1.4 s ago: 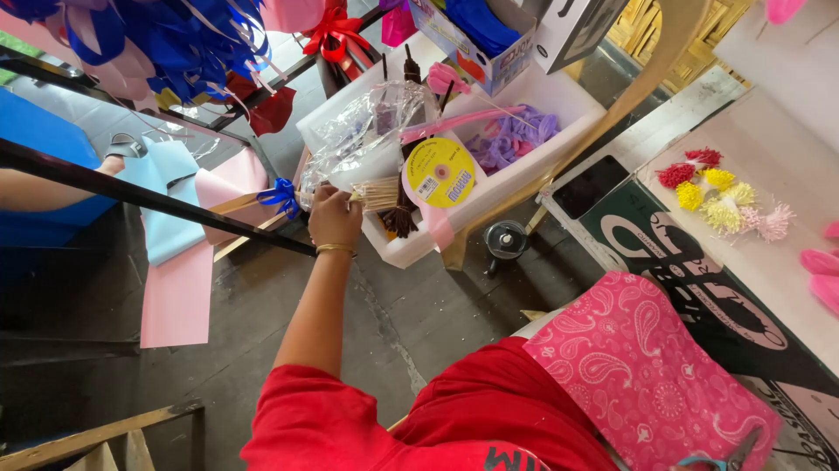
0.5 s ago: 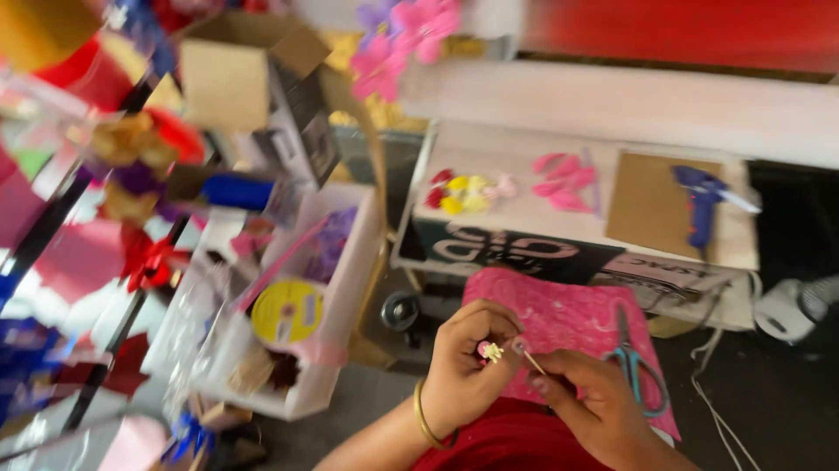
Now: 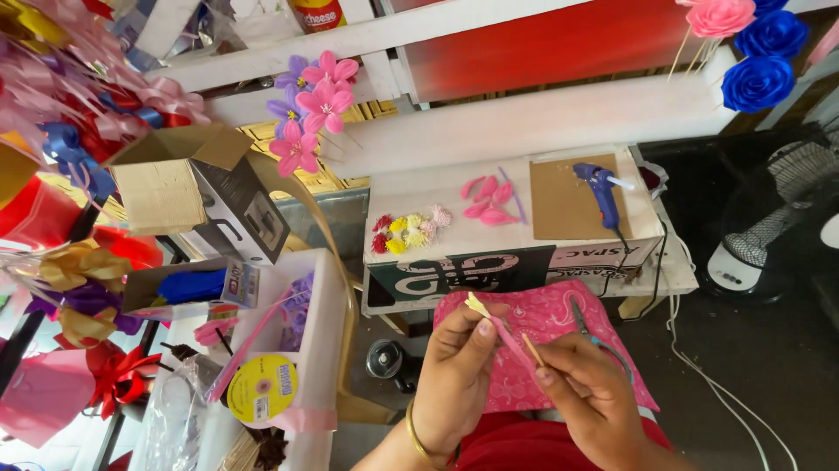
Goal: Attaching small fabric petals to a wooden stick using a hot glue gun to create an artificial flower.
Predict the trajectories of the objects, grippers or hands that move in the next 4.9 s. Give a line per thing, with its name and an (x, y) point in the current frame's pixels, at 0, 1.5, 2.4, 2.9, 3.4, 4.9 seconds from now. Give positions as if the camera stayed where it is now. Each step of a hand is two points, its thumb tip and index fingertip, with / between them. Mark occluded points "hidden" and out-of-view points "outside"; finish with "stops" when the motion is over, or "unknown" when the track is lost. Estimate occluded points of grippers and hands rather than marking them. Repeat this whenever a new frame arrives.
yellow stamen cluster with pink fuzzy stem: (497, 324) (506, 333) (430, 301) (475, 290) (474, 290) (476, 309)
thin wooden stick: (536, 356) (529, 362) (636, 282) (614, 191) hidden (634, 346)
blue hot glue gun: (600, 188) (600, 188) (600, 188) (596, 178) (644, 214) (586, 331)
left hand: (490, 328)/(492, 319) (512, 340)/(524, 343) (435, 309)/(444, 308) (466, 290)/(477, 292) (471, 297)/(472, 282) (467, 307)/(469, 312)
right hand: (540, 371)/(527, 348) (531, 377)/(527, 368) (598, 288)/(602, 289) (589, 194)/(611, 192) (640, 236)/(649, 239) (579, 354)/(583, 339)

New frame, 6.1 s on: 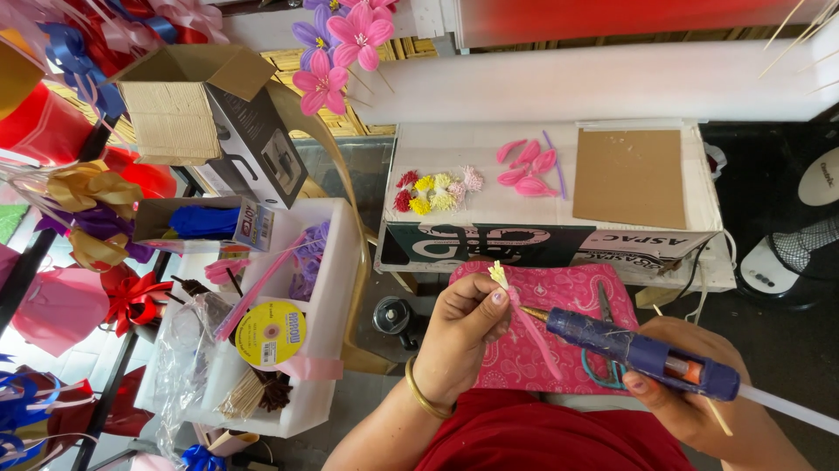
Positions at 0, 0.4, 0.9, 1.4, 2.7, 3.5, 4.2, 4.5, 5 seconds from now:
yellow stamen cluster with pink fuzzy stem: (514, 298) (514, 297) (499, 296) (509, 303) (524, 346) (533, 356) stops
thin wooden stick: (695, 374) (696, 374) (703, 267) (706, 205) (612, 414) (565, 398) (562, 395) stops
blue hot glue gun: (649, 358) (646, 359) (701, 171) (650, 159) (669, 181) stops
left hand: (502, 294)/(504, 301) (502, 293)/(504, 296) (485, 291)/(486, 292) (492, 299)/(493, 294) (509, 335)/(512, 329) (526, 353)/(530, 347) stops
right hand: (626, 374)/(633, 357) (628, 379)/(636, 356) (681, 187)/(685, 198) (636, 175)/(675, 171) (602, 421)/(613, 383) (564, 414)/(563, 385) (565, 407)/(559, 381) stops

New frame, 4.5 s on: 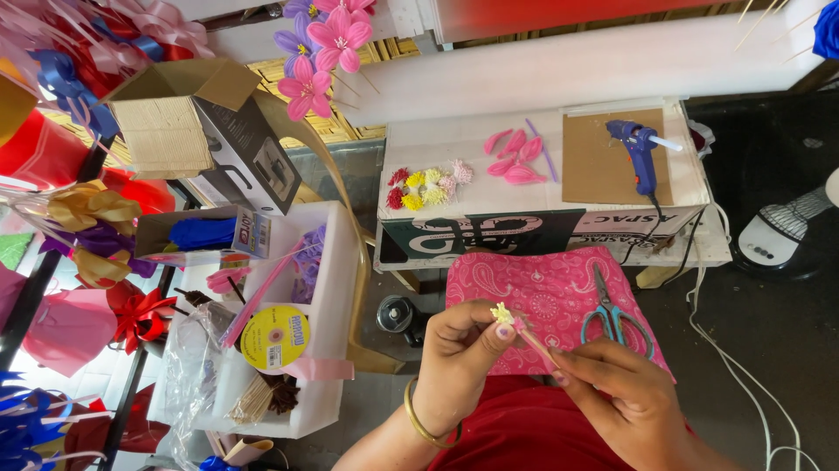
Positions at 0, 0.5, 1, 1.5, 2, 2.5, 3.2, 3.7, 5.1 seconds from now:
yellow stamen cluster with pink fuzzy stem: (520, 330) (521, 330) (524, 321) (520, 324) (517, 329) (515, 327) (521, 333) (521, 331) (552, 366)
thin wooden stick: (553, 364) (553, 363) (556, 357) (550, 353) (553, 362) (565, 355) (566, 348) (567, 349) (579, 390)
left hand: (512, 327)/(517, 325) (512, 326)/(516, 323) (502, 323)/(506, 299) (528, 345)/(524, 330) (497, 331)/(518, 311) (508, 329)/(512, 320) (517, 336)/(516, 332) (516, 336)/(508, 336) (551, 379)/(542, 391)
right hand: (561, 377)/(550, 352) (560, 374)/(549, 349) (566, 372)/(559, 344) (561, 374)/(551, 351) (568, 384)/(553, 357) (578, 366)/(562, 343) (576, 357)/(567, 334) (572, 360)/(562, 335) (592, 391)/(583, 364)

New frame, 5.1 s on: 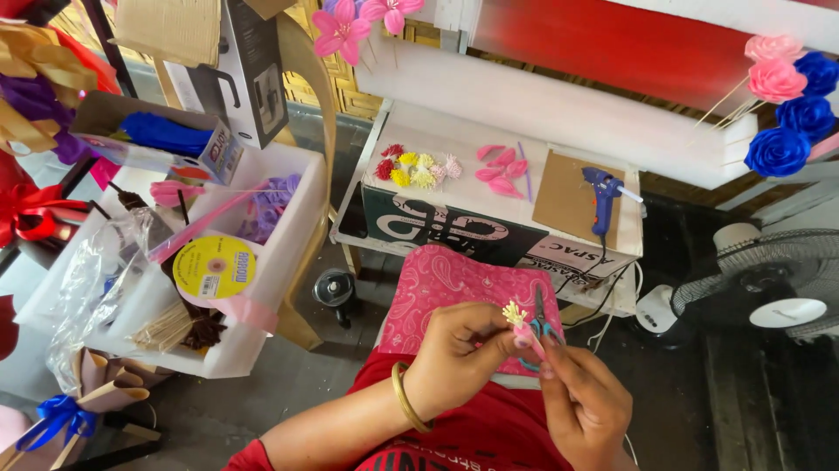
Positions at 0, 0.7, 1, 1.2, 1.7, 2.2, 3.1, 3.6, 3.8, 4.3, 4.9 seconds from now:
yellow stamen cluster with pink fuzzy stem: (524, 334) (533, 342) (533, 343) (533, 344) (536, 346) (538, 347) (592, 306) (561, 316) (563, 301) (570, 303) (549, 301)
thin wooden stick: (543, 357) (546, 366) (545, 368) (544, 368) (547, 370) (546, 372) (577, 356) (558, 363) (559, 357) (559, 362) (548, 363)
left hand: (531, 337)/(516, 349) (540, 351)/(534, 348) (539, 351)/(534, 349) (537, 349)/(528, 348) (540, 349)/(540, 324) (542, 351)/(538, 324) (503, 363)/(523, 334) (483, 295)/(480, 239) (438, 356)/(502, 348) (461, 386)/(509, 362) (409, 274)/(476, 260)
right hand: (545, 366)/(547, 340) (551, 377)/(549, 357) (550, 379)/(548, 359) (552, 378)/(547, 358) (552, 380)/(547, 359) (554, 381)/(549, 359) (579, 349)/(577, 318) (562, 358)/(555, 329) (561, 346)/(553, 321) (563, 349)/(556, 322) (554, 347)/(545, 325)

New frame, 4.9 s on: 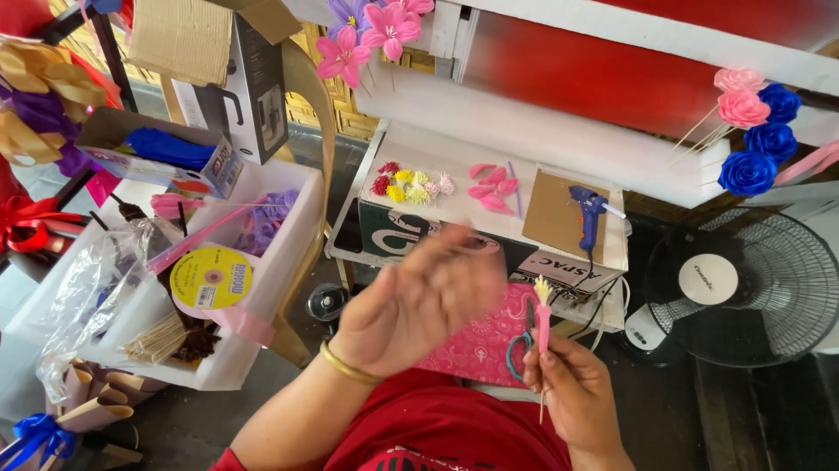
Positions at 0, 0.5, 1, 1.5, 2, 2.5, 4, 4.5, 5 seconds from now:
yellow stamen cluster with pink fuzzy stem: (543, 313) (549, 291) (728, 296) hidden hidden hidden (655, 310) (653, 313) (634, 313)
thin wooden stick: (543, 373) (545, 366) (676, 360) (736, 400) (735, 399) (734, 398) (660, 355) (660, 357) (638, 357)
left hand: (412, 281)/(476, 268) (399, 303)/(510, 355) (379, 283)/(409, 246) (370, 273)/(352, 279) (302, 259)/(307, 272) (337, 262)/(342, 261) (392, 323)/(387, 336) unknown
right hand: (548, 357)/(540, 336) (548, 342)/(539, 321) (694, 331)/(701, 315) (780, 371)/(763, 350) unknown

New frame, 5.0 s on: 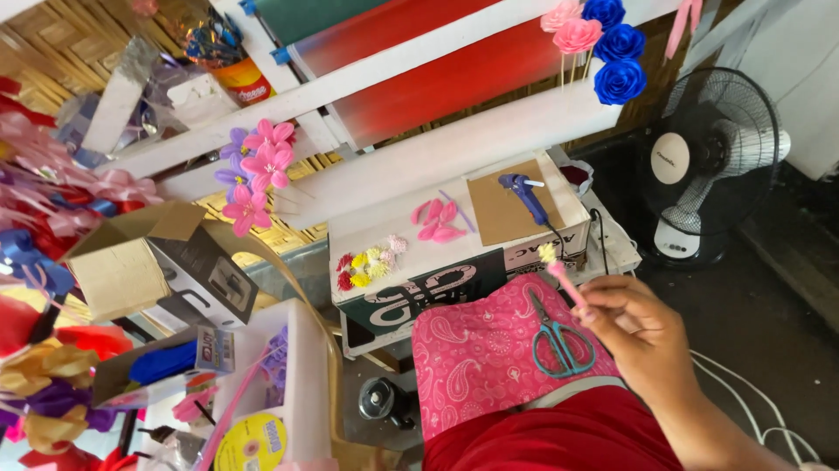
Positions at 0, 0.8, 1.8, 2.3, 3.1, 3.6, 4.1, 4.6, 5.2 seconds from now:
yellow stamen cluster with pink fuzzy stem: (558, 272) (477, 335) (365, 372) (398, 319) (406, 350) (411, 360) (414, 381) (394, 426) (429, 470)
thin wooden stick: (585, 307) (491, 371) hidden hidden (410, 370) hidden hidden hidden (403, 401)
pink fuzzy petal: (447, 234) (447, 234) (442, 234) (436, 279) (451, 318) (458, 322) (454, 335) (467, 359) (464, 368)
right hand: (584, 321)/(580, 302) (494, 362)/(493, 361) (451, 239)/(444, 226) (443, 296)/(440, 292) (445, 336)/(424, 309) (438, 338)/(428, 331) (458, 338)/(442, 325) (497, 383)/(472, 327) (476, 380)/(457, 355)

